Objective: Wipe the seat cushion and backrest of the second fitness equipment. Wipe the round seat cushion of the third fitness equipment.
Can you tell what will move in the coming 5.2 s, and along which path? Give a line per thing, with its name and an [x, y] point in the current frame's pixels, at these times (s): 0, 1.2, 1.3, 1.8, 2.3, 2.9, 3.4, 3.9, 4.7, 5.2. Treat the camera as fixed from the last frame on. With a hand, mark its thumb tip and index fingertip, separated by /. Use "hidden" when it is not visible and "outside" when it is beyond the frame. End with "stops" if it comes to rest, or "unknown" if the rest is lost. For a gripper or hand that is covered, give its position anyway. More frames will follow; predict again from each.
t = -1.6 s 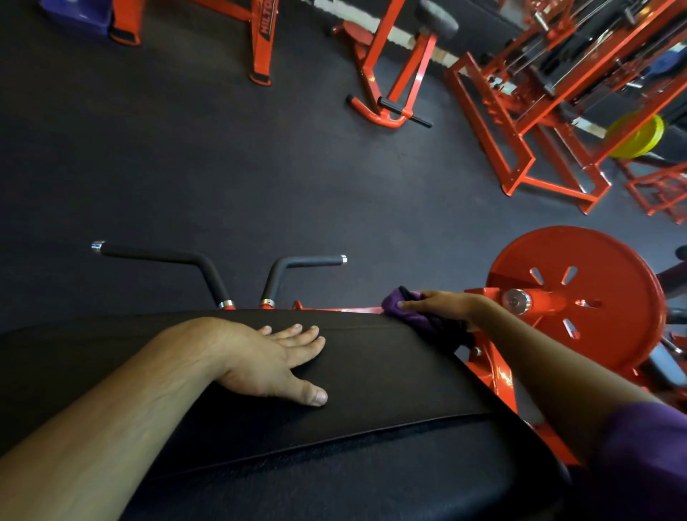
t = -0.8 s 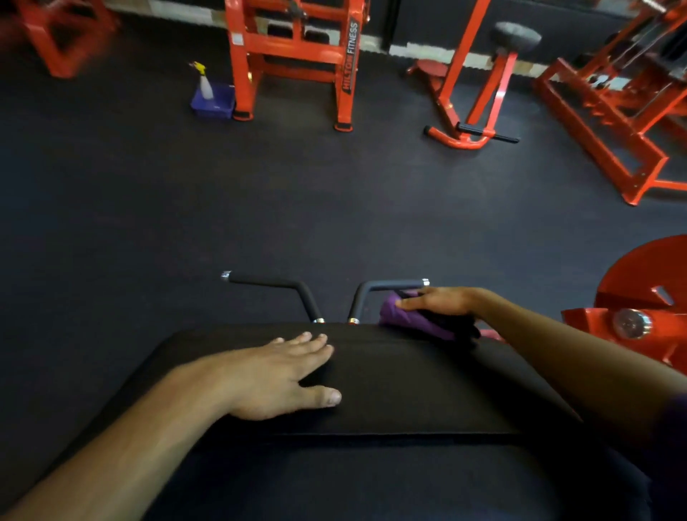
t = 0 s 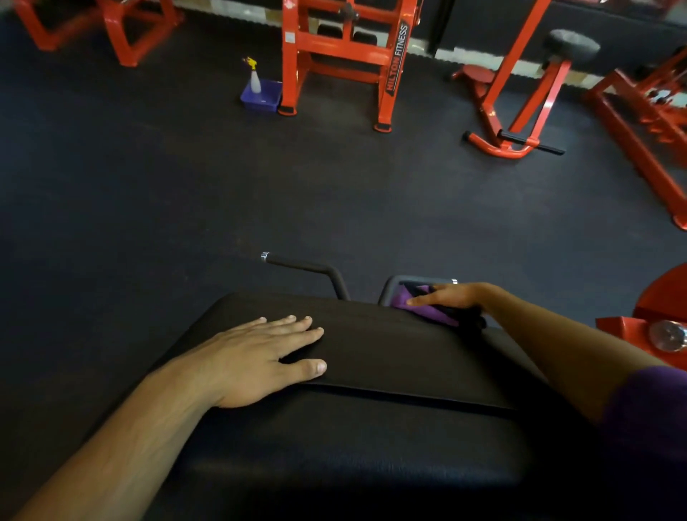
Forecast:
purple and black cleaning cloth: [427, 306] [329, 292] [294, 291] [328, 293] [216, 299] [198, 302] [121, 265] outside [13, 70] [166, 37]
left hand: [325, 366]/[328, 328] [270, 373]/[276, 326] [277, 365]/[281, 323] [271, 370]/[276, 321] [271, 362]/[274, 319] [272, 364]/[273, 324] [92, 352]/[135, 313] outside outside [126, 46]/[135, 46]
right hand: [407, 302]/[411, 299] [298, 282]/[317, 296] [258, 284]/[283, 296] [298, 287]/[321, 289] [208, 289]/[223, 288] [184, 288]/[199, 295] [112, 236]/[119, 240] outside [25, 59]/[18, 57] [183, 35]/[173, 19]

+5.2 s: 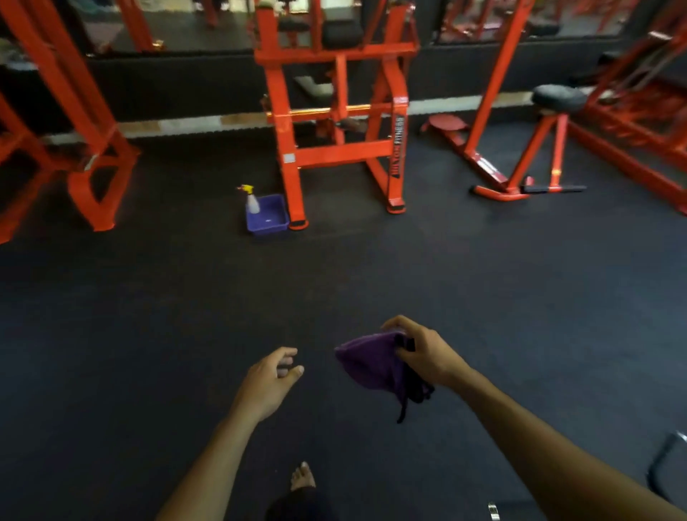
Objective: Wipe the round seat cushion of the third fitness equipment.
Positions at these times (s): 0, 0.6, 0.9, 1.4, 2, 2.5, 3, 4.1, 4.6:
purple and black cleaning cloth: [383, 365] [486, 245] [520, 210] [513, 169] [526, 125] [527, 91] [537, 80] [555, 82] [553, 80]
left hand: [299, 371]/[296, 355] [438, 233]/[438, 227] [459, 192]/[457, 185] [455, 163]/[455, 158] [485, 126]/[486, 124] [527, 87]/[530, 84] [535, 81]/[540, 78] [542, 86]/[553, 83] [541, 88]/[550, 86]
right hand: [400, 352]/[382, 337] [505, 238]/[499, 233] [530, 204]/[527, 200] [524, 168]/[520, 166] [532, 126]/[531, 123] [533, 88]/[533, 87] [546, 80]/[545, 74] [562, 83]/[566, 78] [560, 80]/[565, 77]

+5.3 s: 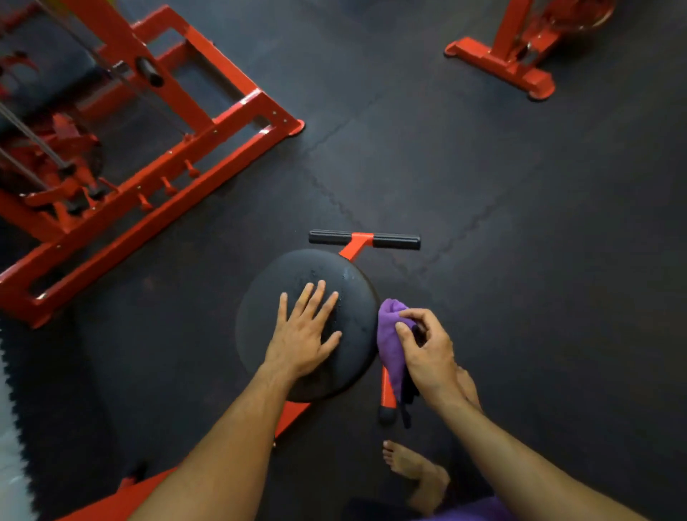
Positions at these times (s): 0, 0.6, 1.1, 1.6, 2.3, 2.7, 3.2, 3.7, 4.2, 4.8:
purple and black cleaning cloth: [395, 344] [364, 299] [332, 256] [341, 263] [406, 274] [343, 256] [392, 314] [313, 240] [424, 297] [365, 275]
left hand: [337, 333]/[331, 292] [327, 320]/[320, 286] [327, 318]/[318, 284] [328, 319]/[321, 285] [325, 308]/[309, 280] [323, 301]/[296, 284] [319, 299]/[291, 286] [315, 295]/[285, 290] [326, 295]/[298, 278] [344, 326]/[321, 291]
right hand: [395, 328]/[397, 319] [364, 308]/[361, 289] [332, 246]/[327, 242] [336, 246]/[331, 245] [415, 255]/[424, 246] [332, 258]/[334, 238] [381, 307]/[381, 292] [311, 245]/[308, 239] [420, 287]/[426, 270] [363, 272]/[361, 261]

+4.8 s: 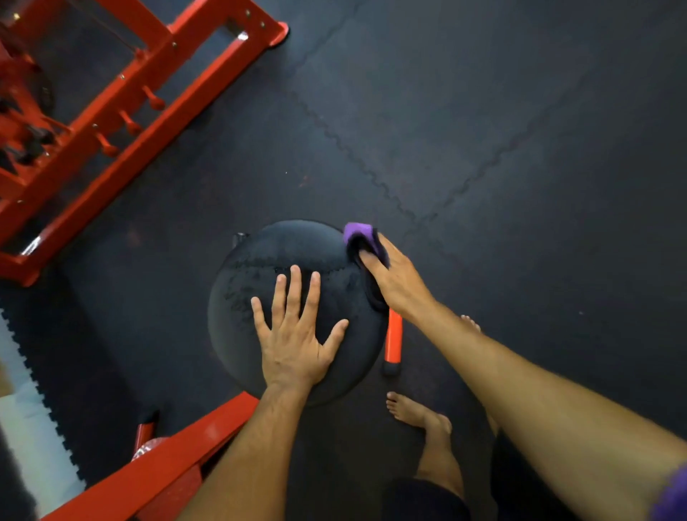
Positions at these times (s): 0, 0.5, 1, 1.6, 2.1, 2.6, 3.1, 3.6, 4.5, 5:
purple and black cleaning cloth: [365, 255] [345, 228] [394, 335] [358, 253] [344, 231] [372, 272] [382, 300] [355, 245] [414, 316] [362, 360]
left hand: [339, 320]/[309, 275] [338, 314]/[307, 275] [336, 292]/[292, 267] [318, 310]/[282, 275] [318, 306]/[280, 275] [311, 315]/[274, 280] [312, 310]/[278, 278] [340, 292]/[329, 253] [290, 249]/[259, 253] [279, 324]/[239, 305]
right hand: [363, 252]/[360, 234] [342, 228]/[340, 220] [385, 323]/[390, 318] [357, 250]/[360, 242] [345, 227]/[347, 230] [369, 263]/[374, 257] [375, 288]/[382, 281] [346, 235]/[345, 226] [408, 312]/[398, 285] [416, 373]/[348, 332]

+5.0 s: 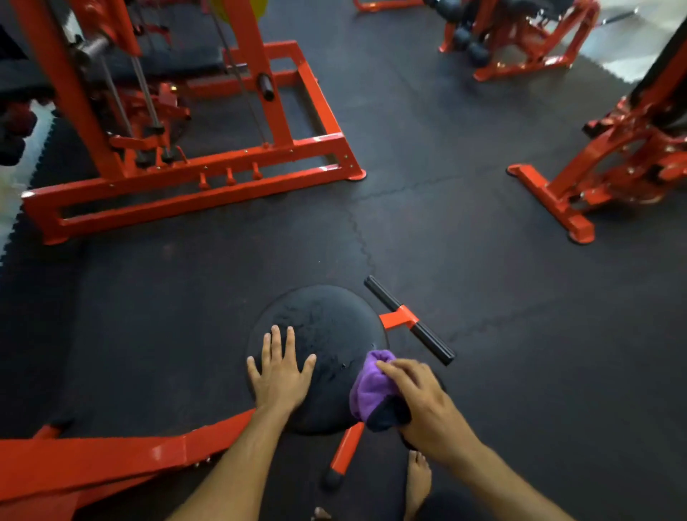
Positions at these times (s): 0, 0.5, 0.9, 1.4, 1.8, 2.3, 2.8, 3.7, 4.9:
purple and black cleaning cloth: [376, 391] [341, 366] [370, 359] [362, 342] [315, 330] [325, 340] [376, 349] [359, 418] [353, 323]
round black swivel seat with footrest: [319, 359] [316, 350] [314, 343] [315, 345] [315, 347] [319, 346] [314, 348] [306, 354] [312, 346]
left hand: [310, 354]/[286, 328] [305, 344]/[287, 322] [304, 344]/[288, 317] [299, 334]/[283, 306] [292, 369]/[271, 351] [288, 357]/[273, 333] [292, 366]/[276, 342] [281, 350]/[297, 335] [309, 336]/[319, 309]
right hand: [405, 419]/[378, 365] [351, 397]/[328, 356] [384, 367]/[361, 341] [381, 347]/[350, 331] [324, 321]/[307, 319] [342, 343]/[317, 340] [403, 366]/[375, 335] [355, 448]/[374, 398] [349, 351]/[359, 315]

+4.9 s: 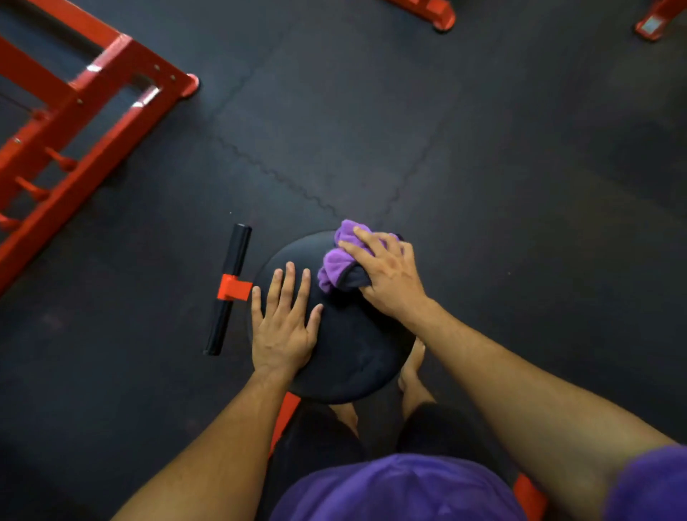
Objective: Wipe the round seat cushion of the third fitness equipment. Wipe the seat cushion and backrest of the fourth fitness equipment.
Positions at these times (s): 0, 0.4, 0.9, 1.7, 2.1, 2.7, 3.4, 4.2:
purple and black cleaning cloth: [348, 261] [357, 259] [331, 391] [328, 403] [365, 429] outside outside outside
round black swivel seat with footrest: [333, 317] [328, 316] [329, 319] [329, 325] [334, 332] [358, 373] hidden hidden
left hand: [314, 307]/[301, 273] [313, 306]/[299, 274] [314, 304]/[302, 270] [315, 304]/[303, 270] [313, 329]/[305, 305] [451, 437]/[454, 414] outside outside
right hand: [365, 290]/[346, 248] [380, 290]/[362, 251] [342, 423]/[316, 387] [331, 449]/[313, 402] [398, 445]/[369, 398] outside outside outside

